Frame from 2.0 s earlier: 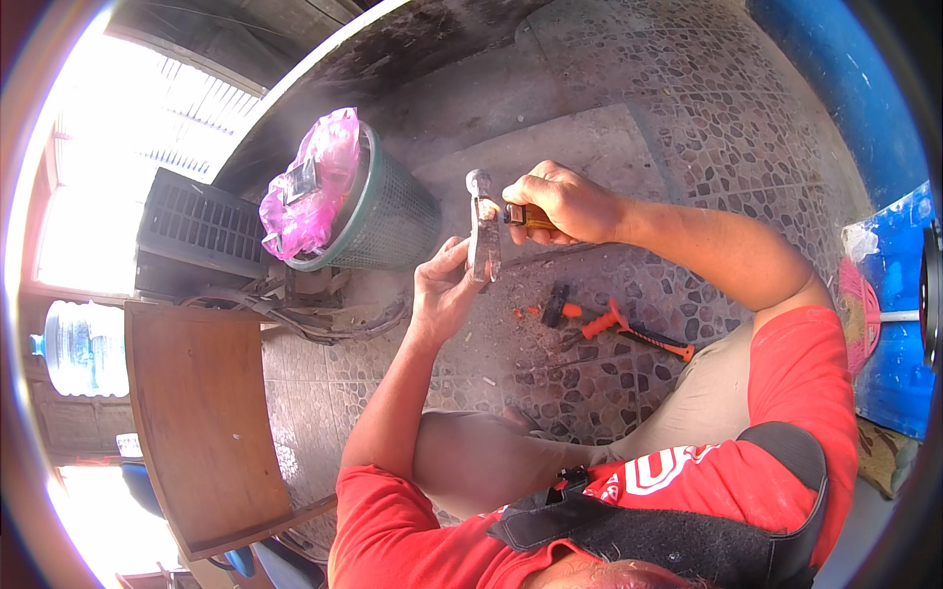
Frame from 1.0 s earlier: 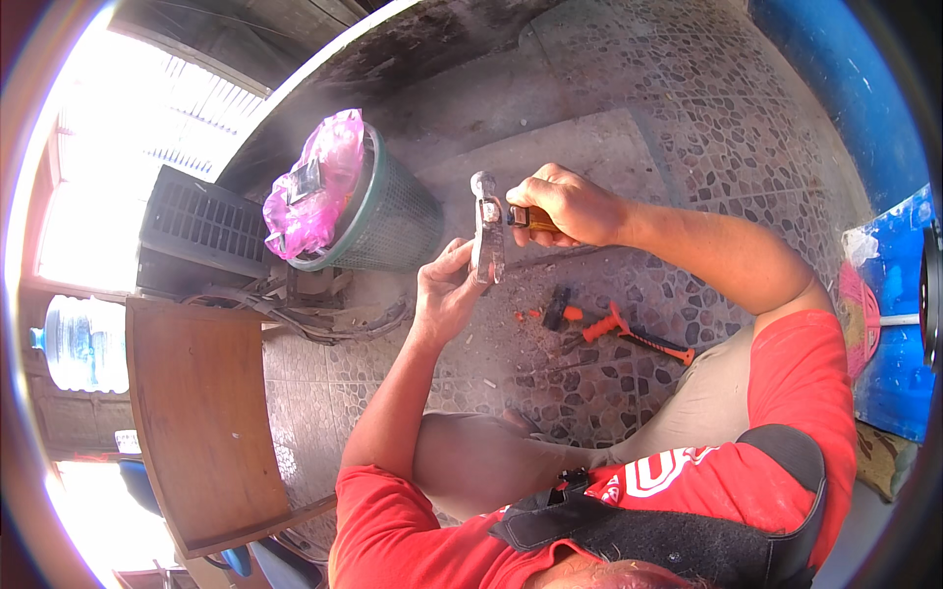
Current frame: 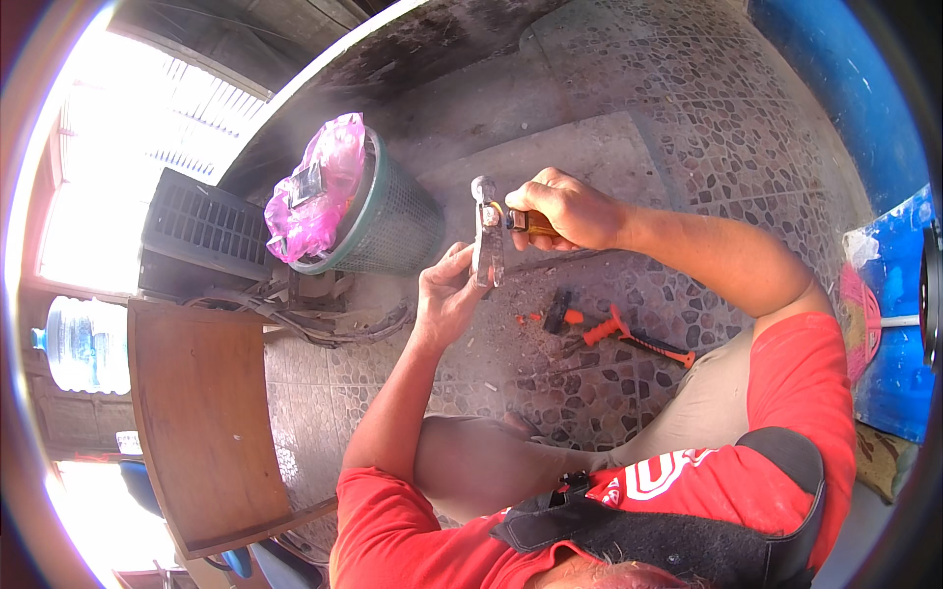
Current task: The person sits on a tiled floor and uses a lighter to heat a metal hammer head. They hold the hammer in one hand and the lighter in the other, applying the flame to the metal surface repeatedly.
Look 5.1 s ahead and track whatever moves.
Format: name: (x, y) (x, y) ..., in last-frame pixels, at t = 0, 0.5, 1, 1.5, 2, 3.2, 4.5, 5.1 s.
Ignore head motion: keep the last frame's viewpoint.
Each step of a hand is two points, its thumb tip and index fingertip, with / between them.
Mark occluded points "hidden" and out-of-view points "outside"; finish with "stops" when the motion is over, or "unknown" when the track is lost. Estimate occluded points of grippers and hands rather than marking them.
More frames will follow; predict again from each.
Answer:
claw hammer with orange handle: (486, 241) (459, 245) (447, 244) (456, 246) (458, 245) (461, 243) stops
amber lighter: (535, 222) (539, 209) (544, 204) (547, 201) (550, 200) (550, 199) (541, 194) (540, 192)
left hand: (496, 272)/(496, 249) (465, 258)/(481, 244) (446, 249)/(479, 240) (456, 249)/(489, 243) (457, 250)/(490, 244) (459, 247)/(489, 241) (457, 245)/(480, 233) (464, 256)/(479, 243)
right hand: (511, 189)/(525, 242) (514, 166)/(527, 229) (527, 159)/(533, 218) (529, 157)/(537, 215) (529, 160)/(544, 208) (532, 155)/(535, 212) (525, 171)/(516, 190) (527, 158)/(523, 195)

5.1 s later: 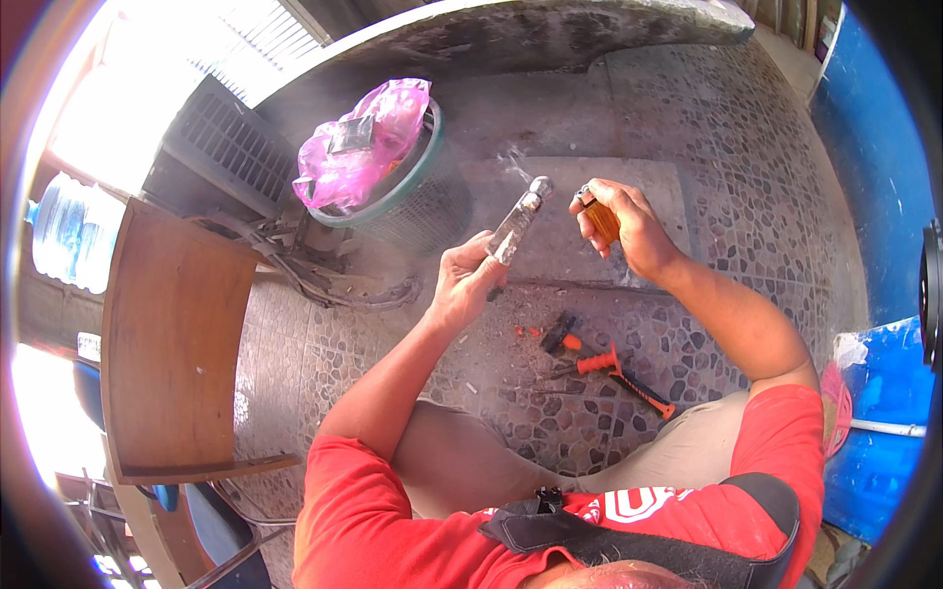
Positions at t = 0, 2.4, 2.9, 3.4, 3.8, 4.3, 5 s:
claw hammer with orange handle: (510, 236) (504, 264) stops
amber lighter: (600, 216) (582, 276) stops
left hand: (506, 254)/(520, 245) (497, 278)/(498, 248) stops
right hand: (599, 180)/(581, 213) (568, 253)/(570, 291) stops

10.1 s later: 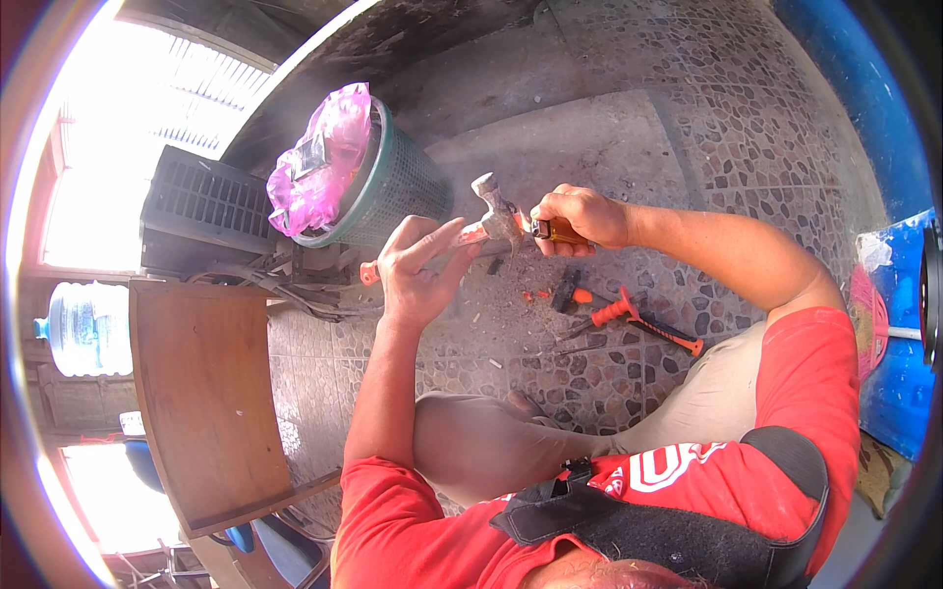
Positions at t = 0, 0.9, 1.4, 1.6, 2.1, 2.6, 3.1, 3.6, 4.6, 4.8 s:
amber lighter: (558, 230) (557, 231) (557, 231) (558, 232) (557, 231) (572, 215) (612, 222) (620, 225) (629, 226) (628, 226)
right hand: (537, 210)/(549, 251) (536, 212)/(549, 251) (539, 212)/(549, 253) (537, 212)/(548, 252) (532, 206)/(548, 253) (554, 190)/(557, 227) (604, 236)/(619, 225) (613, 237)/(631, 228) (623, 239)/(643, 226) (623, 238)/(643, 224)

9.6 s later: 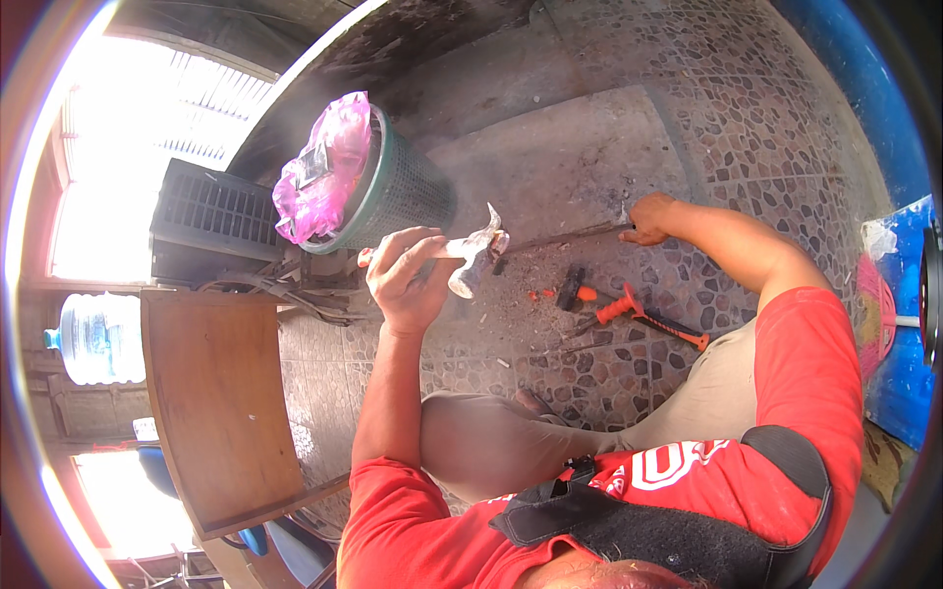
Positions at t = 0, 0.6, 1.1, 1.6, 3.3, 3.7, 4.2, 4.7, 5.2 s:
amber lighter: (632, 225) (631, 223) (629, 224) (578, 212) (543, 229) (540, 237) (540, 242) (539, 251) (539, 254)
right hand: (623, 239)/(648, 229) (621, 237)/(647, 227) (621, 237)/(646, 228) (565, 214)/(593, 223) (517, 204)/(526, 240) (511, 215)/(525, 253) (513, 219)/(524, 261) (516, 223)/(521, 271) (517, 222)/(521, 274)

